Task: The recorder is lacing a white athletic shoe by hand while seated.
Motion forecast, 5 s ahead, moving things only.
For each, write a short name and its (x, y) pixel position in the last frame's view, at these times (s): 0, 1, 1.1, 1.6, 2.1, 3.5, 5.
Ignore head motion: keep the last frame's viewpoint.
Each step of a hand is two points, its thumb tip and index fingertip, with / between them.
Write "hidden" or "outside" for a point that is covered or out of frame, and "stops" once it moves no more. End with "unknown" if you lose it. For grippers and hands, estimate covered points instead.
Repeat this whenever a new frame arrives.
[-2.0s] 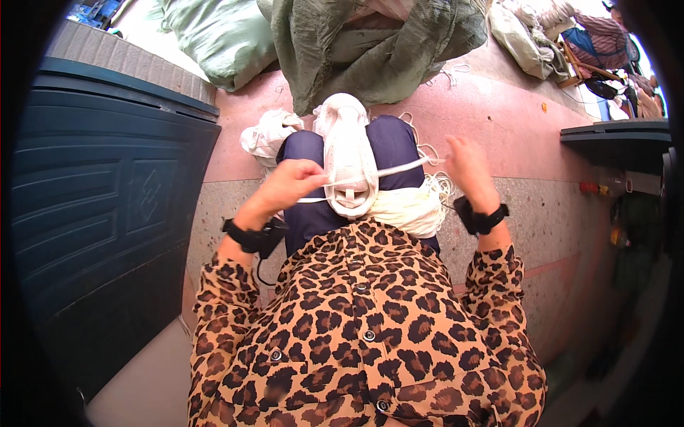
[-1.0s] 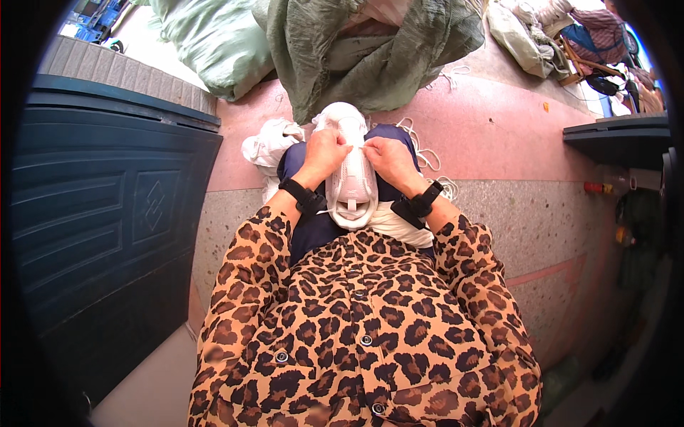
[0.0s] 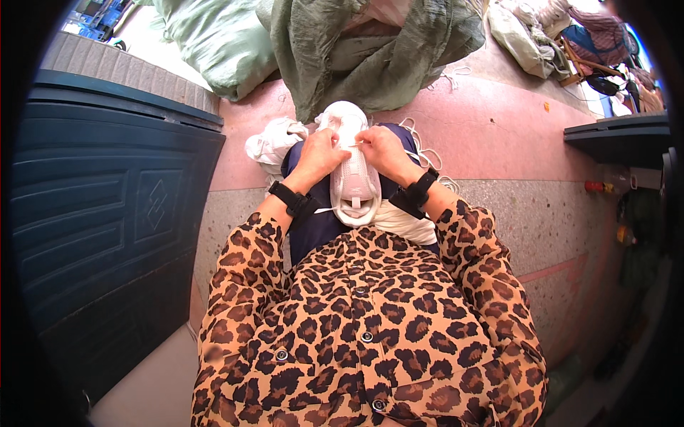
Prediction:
left hand: (345, 151)/(333, 139) (153, 140)/(158, 133) (112, 189)/(113, 185) (153, 165)/(153, 163) (353, 152)/(350, 149) (334, 140)/(330, 143) (356, 154)/(353, 152)
right hand: (363, 145)/(359, 139) (428, 155)/(427, 151) (480, 153)/(473, 147) (573, 137)/(567, 116) (372, 153)/(371, 153) (368, 152)/(374, 149) (370, 148)/(366, 144)

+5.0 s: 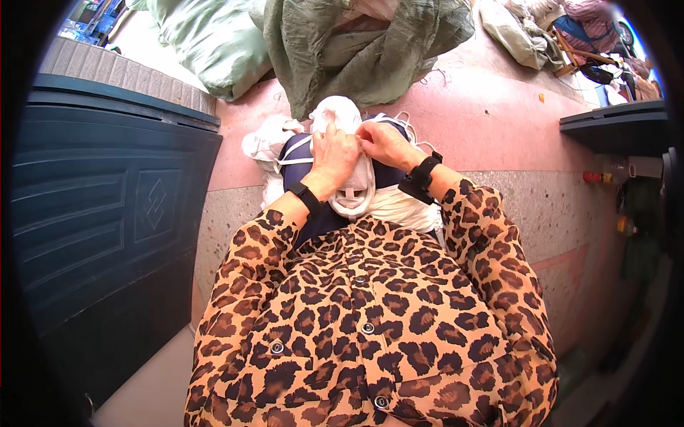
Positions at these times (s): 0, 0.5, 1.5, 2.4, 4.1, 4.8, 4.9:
flat white shoelace: (356, 135) (353, 142) (364, 144) (353, 130) (407, 103) (401, 144) (393, 148)
left hand: (350, 147)/(347, 145) (336, 166)/(326, 166) (382, 178)/(379, 172) (343, 131)/(345, 133) (358, 117)/(358, 109) (341, 133)/(335, 131) (341, 120)/(335, 117)
right hand: (364, 141)/(360, 137) (342, 185)/(347, 180) (381, 132)/(372, 141) (359, 129)/(350, 128) unknown

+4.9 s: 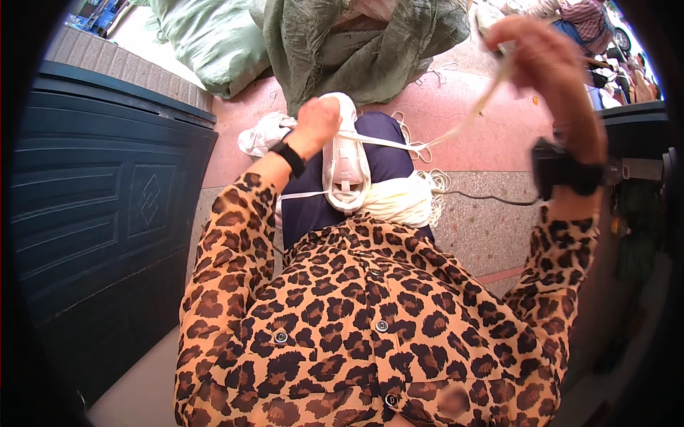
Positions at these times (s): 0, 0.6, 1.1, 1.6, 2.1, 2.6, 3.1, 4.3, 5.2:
flat white shoelace: (390, 143) (357, 137) (348, 135) (344, 134) (346, 138) (371, 97) (333, 131) (335, 137) (342, 136)
left hand: (337, 117)/(331, 114) (335, 135)/(330, 133) (329, 107)/(324, 111) (335, 126)/(332, 129) (324, 128)/(321, 132) (347, 138)/(346, 125) (112, 103)/(114, 112) (315, 141)/(313, 142) (332, 154)/(321, 151)
right hand: (519, 37)/(495, 41) (371, 149)/(372, 148) (359, 151)/(360, 150) (343, 149)/(346, 148) (365, 171)/(355, 170) unknown

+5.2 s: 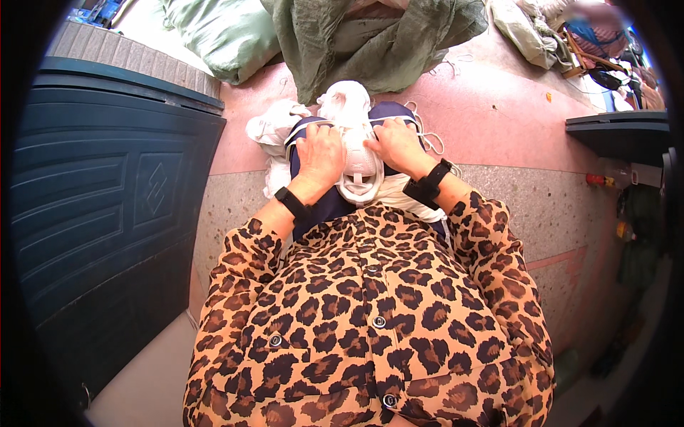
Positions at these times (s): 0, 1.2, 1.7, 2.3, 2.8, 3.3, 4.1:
flat white shoelace: (356, 126) (369, 113) (371, 123) (385, 130) (377, 132) (374, 130) (344, 133)
left hand: (346, 143)/(335, 140) (369, 110)/(367, 106) (365, 130)/(360, 117) (348, 126)/(339, 125) (376, 122)/(373, 114) (376, 114)/(372, 110) (344, 143)/(335, 133)
right hand: (369, 143)/(381, 139) (379, 132)/(380, 131) (382, 129)/(382, 128) (565, 81)/(558, 79) (383, 144)/(394, 150) (368, 153)/(377, 153) (351, 137)/(354, 138)

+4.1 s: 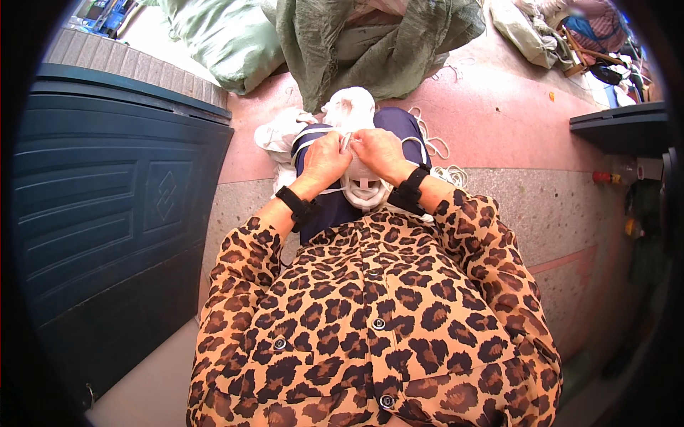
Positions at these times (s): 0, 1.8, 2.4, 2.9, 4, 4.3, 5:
flat white shoelace: (347, 139) (363, 134) (361, 138) (362, 140) (362, 137) (361, 138) (368, 136)
left hand: (347, 149)/(339, 140) (287, 94)/(296, 103) (267, 121)/(278, 123) (339, 153)/(341, 153) (346, 146)/(342, 145) (346, 158)/(341, 150) (354, 146)/(351, 144)

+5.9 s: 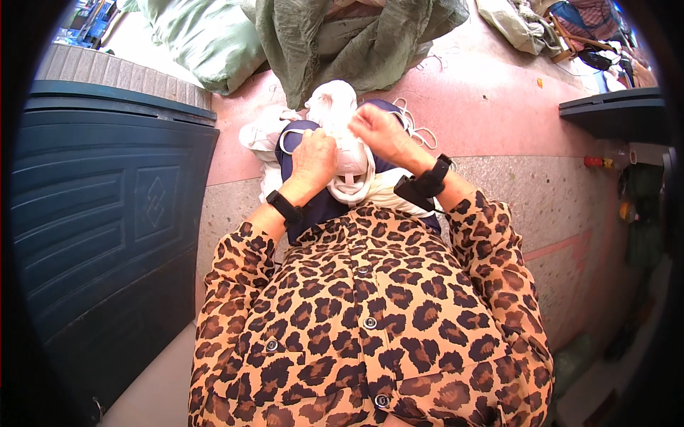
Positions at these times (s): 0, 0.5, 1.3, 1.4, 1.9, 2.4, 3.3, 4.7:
flat white shoelace: (344, 132) (349, 137) (352, 138) (351, 139) (376, 130) (354, 121) (340, 138) (344, 138)
left hand: (333, 151)/(330, 151) (343, 148)/(339, 149) (345, 143)/(344, 134) (345, 146)/(344, 133) (387, 108)/(384, 114) (369, 84)/(366, 93) (329, 160)/(329, 149) (304, 120)/(304, 123)
right hand: (350, 122)/(355, 120) (368, 145)/(361, 129) (368, 147)/(358, 129) (364, 149)/(355, 133) (392, 97)/(391, 106) (359, 143)/(360, 139) (355, 147)/(350, 129) (446, 107)/(444, 92)

